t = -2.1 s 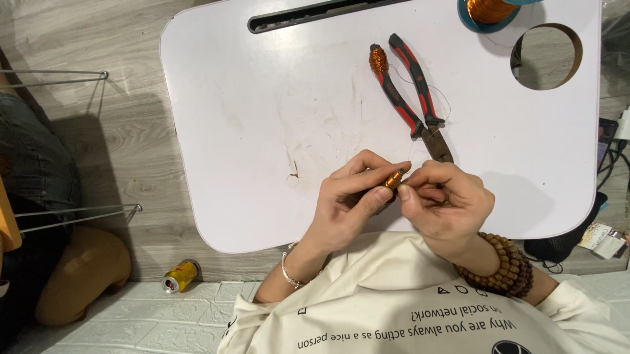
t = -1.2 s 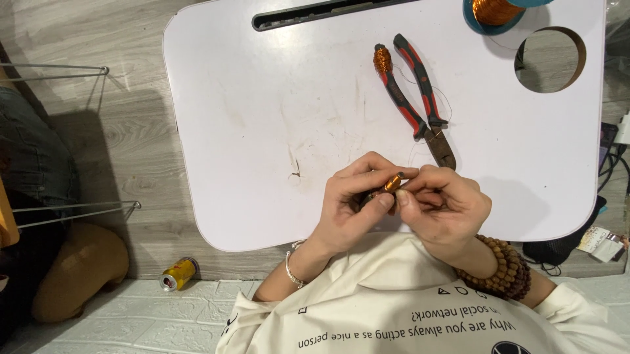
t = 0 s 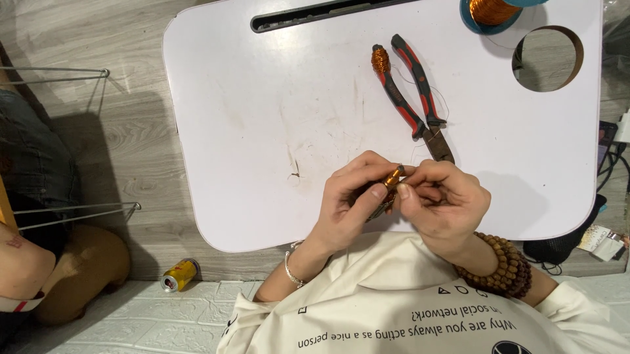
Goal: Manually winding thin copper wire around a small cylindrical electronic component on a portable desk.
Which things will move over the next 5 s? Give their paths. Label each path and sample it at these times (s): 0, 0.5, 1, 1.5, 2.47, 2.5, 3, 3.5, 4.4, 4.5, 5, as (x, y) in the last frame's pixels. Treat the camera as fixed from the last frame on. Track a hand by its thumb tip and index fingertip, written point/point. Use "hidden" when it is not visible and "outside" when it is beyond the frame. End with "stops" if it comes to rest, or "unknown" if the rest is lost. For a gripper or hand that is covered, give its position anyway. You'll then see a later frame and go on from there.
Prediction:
left hand: (382, 186)/(400, 167) (388, 191)/(402, 170) (386, 191)/(402, 173) (393, 196)/(407, 168) (384, 184)/(401, 170) (384, 184)/(401, 170) (382, 182)/(402, 172) (385, 189)/(398, 177) (390, 194)/(401, 172) (391, 194)/(402, 170) (386, 191)/(401, 175)

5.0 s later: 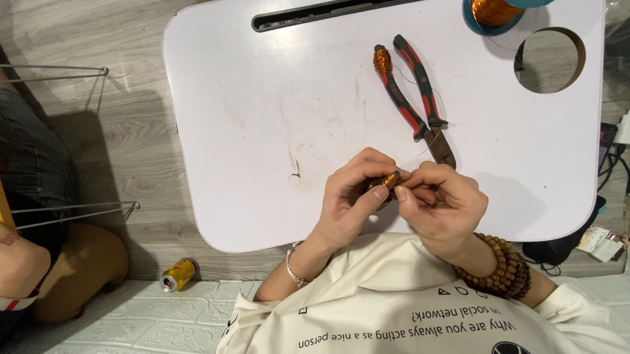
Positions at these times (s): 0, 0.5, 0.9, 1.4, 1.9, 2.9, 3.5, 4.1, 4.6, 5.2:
left hand: (387, 190)/(402, 173) (389, 192)/(399, 173) (390, 191)/(407, 164) (390, 187)/(403, 164) (388, 182)/(403, 166) (391, 187)/(401, 163) (387, 186)/(396, 163) (385, 186)/(399, 168) stops

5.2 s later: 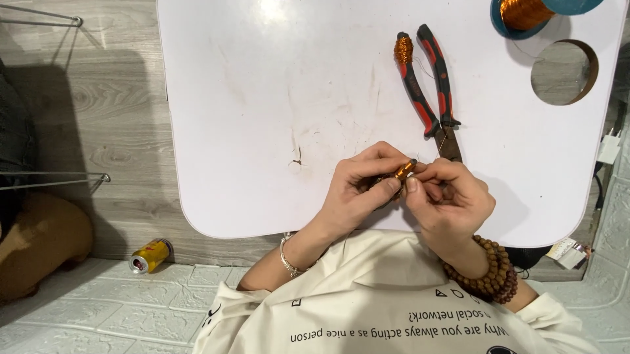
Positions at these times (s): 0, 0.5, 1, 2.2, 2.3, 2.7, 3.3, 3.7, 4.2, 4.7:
right hand: (408, 177)/(417, 178) (406, 175)/(416, 179) (405, 177)/(415, 179) (406, 176)/(413, 179) (409, 176)/(417, 179) (405, 178)/(413, 181) (401, 177)/(410, 179) (421, 174)/(421, 167) (478, 213)/(460, 209) (483, 220)/(470, 233)

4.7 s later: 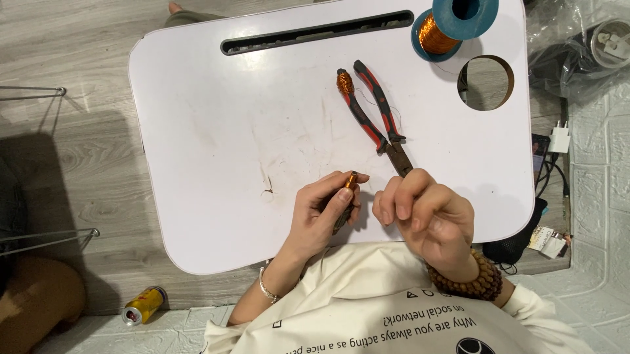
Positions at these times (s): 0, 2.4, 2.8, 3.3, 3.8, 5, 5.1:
small cylindrical component with copper coil: (348, 194) (343, 205) (350, 199) (345, 193) (301, 201) (260, 183) (252, 193)
red and black pliers: (379, 122) (379, 122) (379, 122) (379, 122) (389, 124) (459, 125) (464, 128)
thin copper wire strand: hidden hidden hidden hidden (345, 169) (323, 161) (325, 164)
left hand: (346, 189)/(365, 179) (346, 204)/(364, 194) (353, 198)/(372, 186) (342, 186)/(358, 167) (295, 189)/(312, 167) (257, 172)/(273, 153) (252, 182)/(267, 163)
right hand: (425, 214)/(417, 228) (383, 319)/(380, 310) (415, 241)/(383, 263) (373, 193)/(363, 169) (380, 154)/(413, 90) (453, 147)/(477, 115) (457, 147)/(479, 114)

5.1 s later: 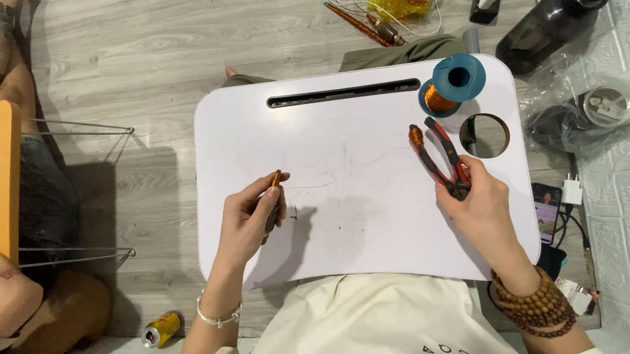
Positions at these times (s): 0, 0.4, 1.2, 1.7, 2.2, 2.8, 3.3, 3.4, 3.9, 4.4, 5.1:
small cylindrical component with copper coil: (273, 199) (275, 195) (320, 194) (328, 205) (307, 216) (302, 211) (294, 221) (290, 219) (280, 220) (258, 230) (244, 239)
red and black pliers: (446, 169) (453, 165) (434, 246) stops
thin copper wire strand: (333, 182) (344, 177) (361, 169) (375, 171) (375, 148) (367, 136) (360, 124) (359, 123) (374, 130) (372, 132) (361, 140)
left hand: (275, 189)/(288, 177) (282, 197)/(296, 178) (329, 207)/(346, 172) (332, 217)/(351, 179) (313, 227)/(326, 192) (307, 223)/(316, 189) (301, 230)/(311, 199) (300, 230)/(305, 200) (286, 233)/(290, 203) (268, 247)/(269, 214) (261, 255)/(263, 220)
right hand: (441, 184)/(458, 159) (450, 182)/(477, 153) (359, 184)/(356, 171) (356, 179)/(347, 163) (349, 153)/(344, 145) (343, 142)/(339, 140) (348, 122)/(347, 125) (348, 122)/(348, 123) (378, 122)/(375, 123) (395, 123)/(392, 125) (397, 123)/(399, 126)

